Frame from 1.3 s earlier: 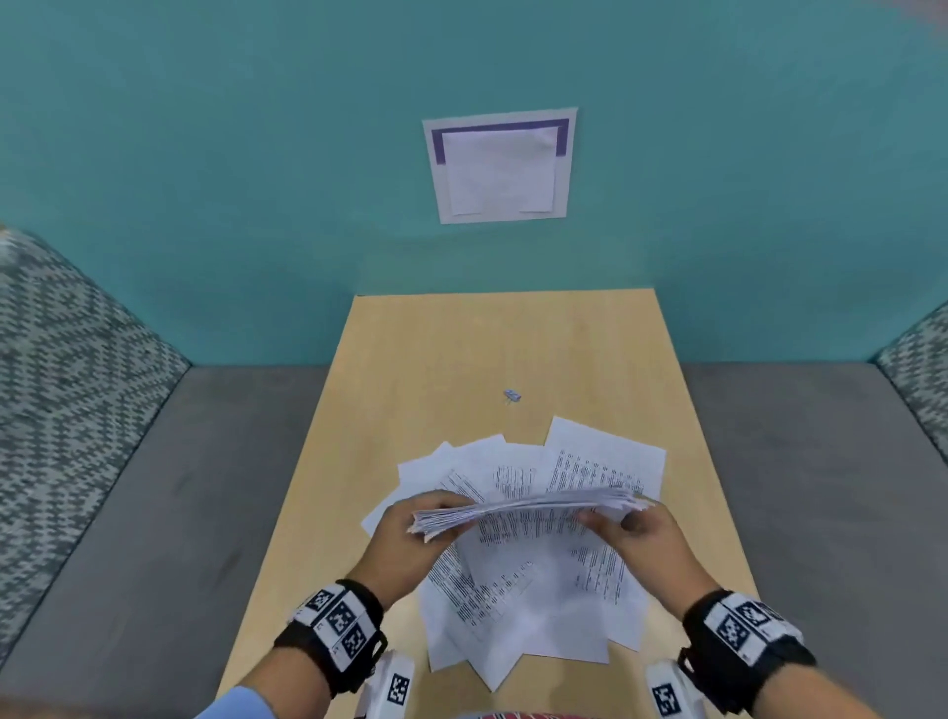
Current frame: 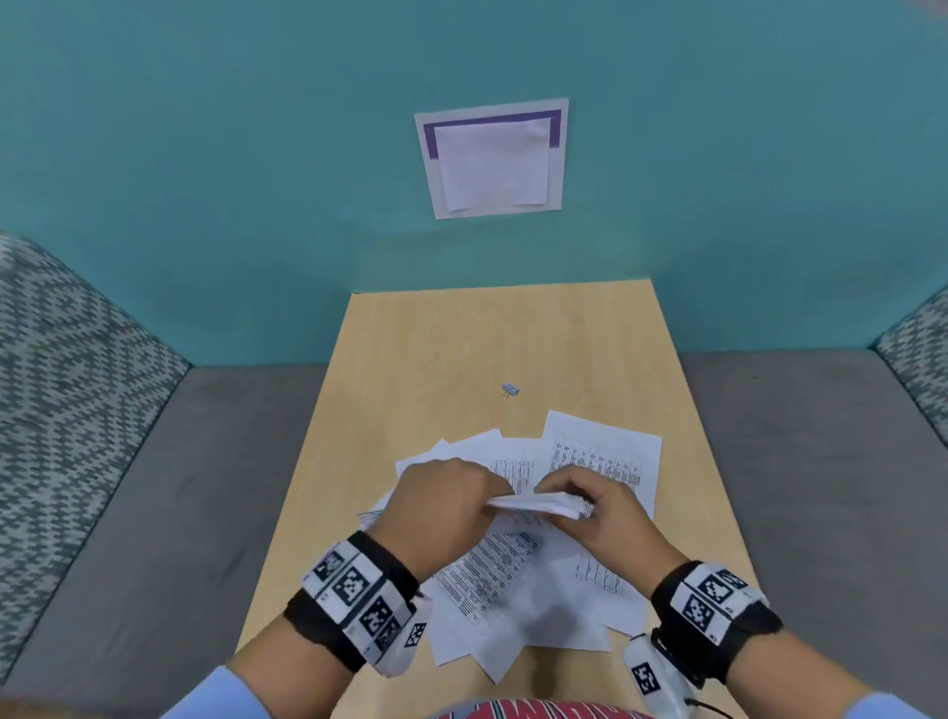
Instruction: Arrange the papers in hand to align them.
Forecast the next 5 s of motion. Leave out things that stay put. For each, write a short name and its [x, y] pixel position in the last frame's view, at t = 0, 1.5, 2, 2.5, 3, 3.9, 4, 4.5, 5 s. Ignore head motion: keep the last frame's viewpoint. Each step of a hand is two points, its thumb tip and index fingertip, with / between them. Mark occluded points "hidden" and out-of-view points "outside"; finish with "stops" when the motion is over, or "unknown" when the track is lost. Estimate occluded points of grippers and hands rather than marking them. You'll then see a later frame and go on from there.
stack of printed papers: [518, 519] [492, 519] [513, 515] [498, 517] [281, 540] [346, 495] [337, 499] [305, 525] [262, 541]
loose printed sheets: [545, 571] [545, 571] [545, 571] [545, 571] [501, 509] [536, 520] [533, 518] [505, 533] [446, 521]
left hand: [499, 495]/[494, 496] [472, 481]/[461, 453] [475, 526]/[467, 499] [470, 533]/[460, 506] [249, 557]/[250, 543] [319, 502]/[316, 486] [312, 510]/[307, 492] [278, 544]/[276, 528] [230, 563]/[230, 549]
right hand: [542, 514]/[539, 493] [517, 496]/[545, 517] [539, 503]/[545, 492] [531, 508]/[544, 526] [469, 528]/[518, 504] [572, 543]/[636, 527] [565, 537]/[624, 522] [559, 555]/[582, 526] [497, 517]/[506, 510]

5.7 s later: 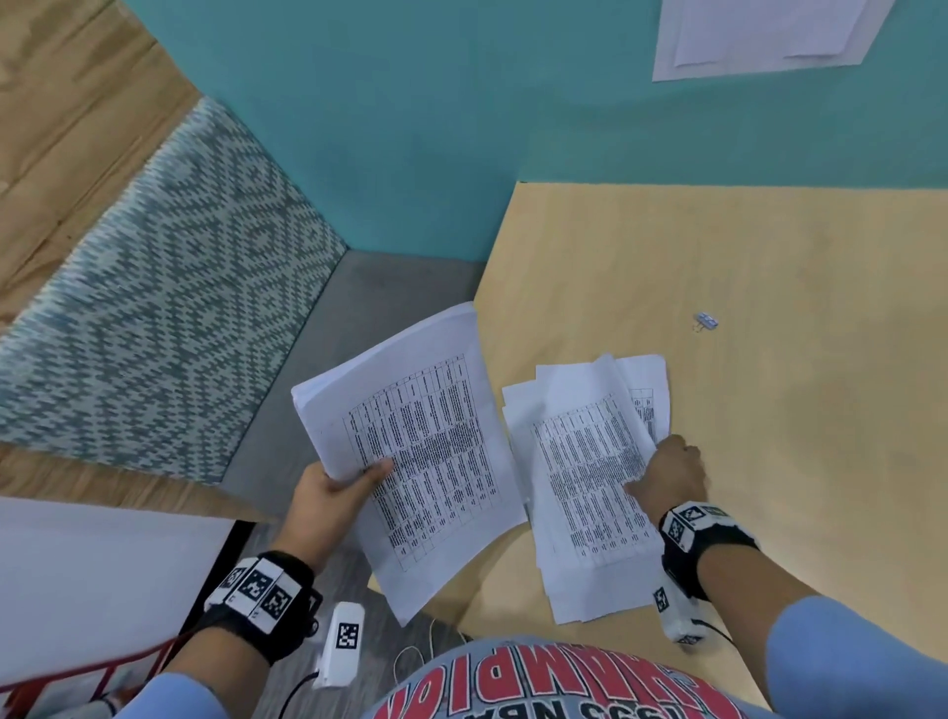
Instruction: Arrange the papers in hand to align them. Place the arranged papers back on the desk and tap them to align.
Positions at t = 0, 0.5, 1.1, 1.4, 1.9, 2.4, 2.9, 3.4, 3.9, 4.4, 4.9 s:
stack of printed papers: [419, 452] [457, 469] [724, 448] [804, 445] [764, 472] [756, 483] [753, 467] [742, 501] [800, 436] [736, 487] [735, 477]
loose printed sheets: [592, 482] [742, 527] hidden hidden hidden hidden hidden hidden hidden hidden hidden
left hand: [386, 466]/[384, 451] [422, 459]/[422, 457] [659, 438]/[646, 401] [681, 454]/[699, 428] [663, 453]/[662, 426] [699, 445]/[681, 424] [697, 413]/[674, 392] [660, 467]/[663, 483] [630, 422]/[647, 395] [615, 485]/[616, 480] [638, 473]/[616, 419]
right hand: [624, 491]/[664, 461] [776, 541]/[801, 543] [809, 460]/[794, 428] [888, 494]/[887, 449] [848, 491]/[853, 467] [816, 504]/[823, 486] [811, 481]/[799, 472] [807, 511]/[806, 455] outside [849, 529]/[847, 510] [842, 529]/[850, 494]

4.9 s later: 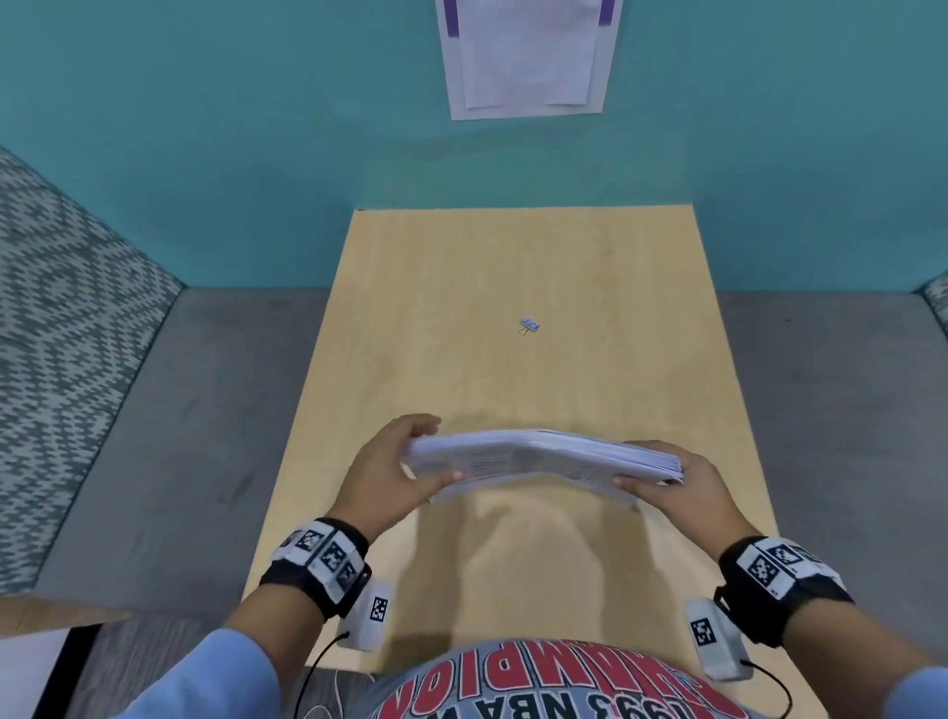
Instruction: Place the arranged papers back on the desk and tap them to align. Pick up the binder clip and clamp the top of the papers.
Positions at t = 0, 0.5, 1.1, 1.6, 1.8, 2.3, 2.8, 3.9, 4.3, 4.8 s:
stack of printed papers: [539, 458] [551, 470] [546, 478] [499, 501] [510, 486] [545, 461] [536, 414] [451, 469] [369, 457] [383, 455]
left hand: [461, 471]/[440, 427] [571, 468]/[572, 427] [490, 451]/[474, 461] [503, 454]/[486, 467] [483, 455]/[466, 462] [436, 426]/[437, 411] [483, 405]/[479, 388] [413, 402]/[379, 436] [326, 411]/[318, 443] [339, 418]/[322, 458]
right hand: [619, 482]/[621, 453] [633, 490]/[621, 500] [632, 505]/[628, 459] [547, 469]/[541, 469] [577, 473]/[575, 481] [587, 446]/[616, 474] [579, 442]/[576, 431] [535, 411]/[544, 429] [524, 338]/[517, 318] [522, 338]/[524, 311]

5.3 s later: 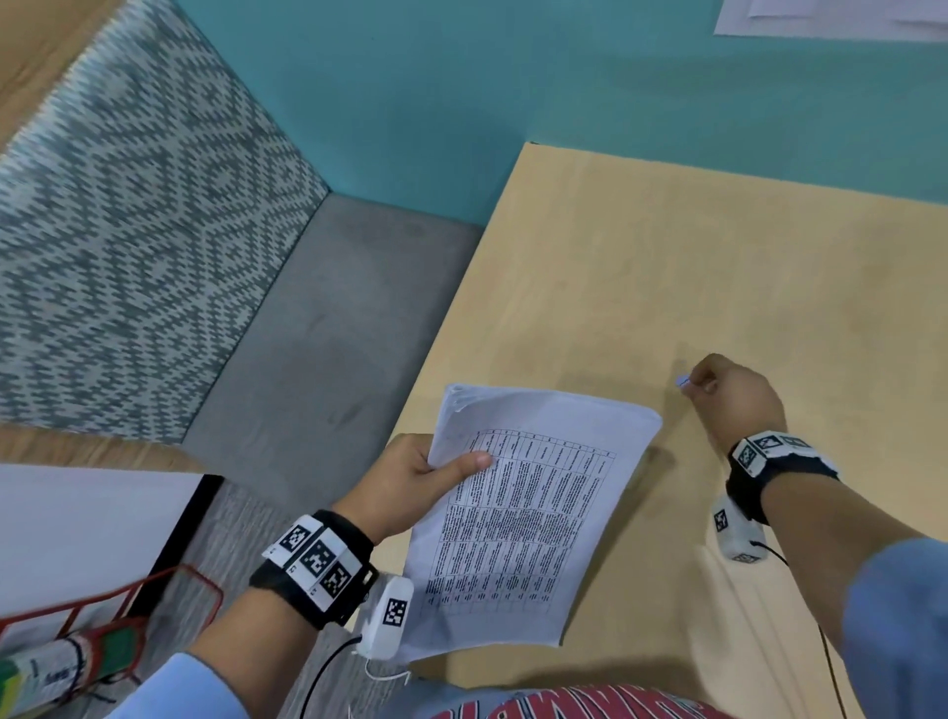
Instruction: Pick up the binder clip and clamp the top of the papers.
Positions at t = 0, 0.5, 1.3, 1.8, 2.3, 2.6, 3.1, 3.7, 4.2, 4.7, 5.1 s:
stack of printed papers: [518, 519] [564, 546] outside outside outside outside outside outside outside outside outside
small blue binder clip: [683, 383] [715, 519] outside [927, 623] [939, 645] [946, 648] [923, 677] [864, 643] [847, 598] [829, 611] [805, 587]
left hand: [483, 458]/[452, 497] [543, 471]/[471, 491] [727, 693]/outside outside/[581, 661] outside/[569, 647] outside [634, 691]/outside outside outside outside outside/[858, 696]
right hand: [692, 386]/[695, 384] [749, 537]/[743, 543] outside outside outside outside outside outside outside outside outside

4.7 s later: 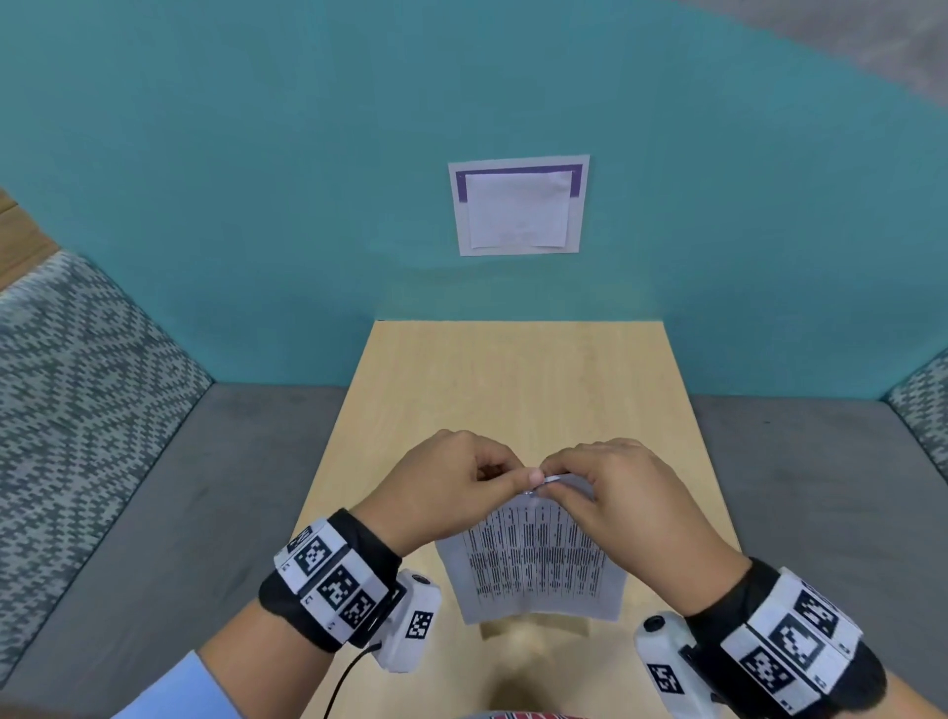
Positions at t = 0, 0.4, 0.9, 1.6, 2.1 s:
stack of printed papers: [533, 556] [535, 561] [541, 512] [519, 505] [507, 480]
small blue binder clip: [538, 482] [527, 477] [550, 389] [520, 427] [506, 408]
left hand: [542, 473]/[522, 488] [532, 504]/[514, 474] [477, 489]/[493, 479] [456, 538]/[465, 516] [452, 515]/[453, 493]
right hand: [537, 482]/[537, 483] [539, 481]/[543, 478] [606, 408]/[615, 378] [577, 552]/[556, 522] [563, 521]/[562, 494]

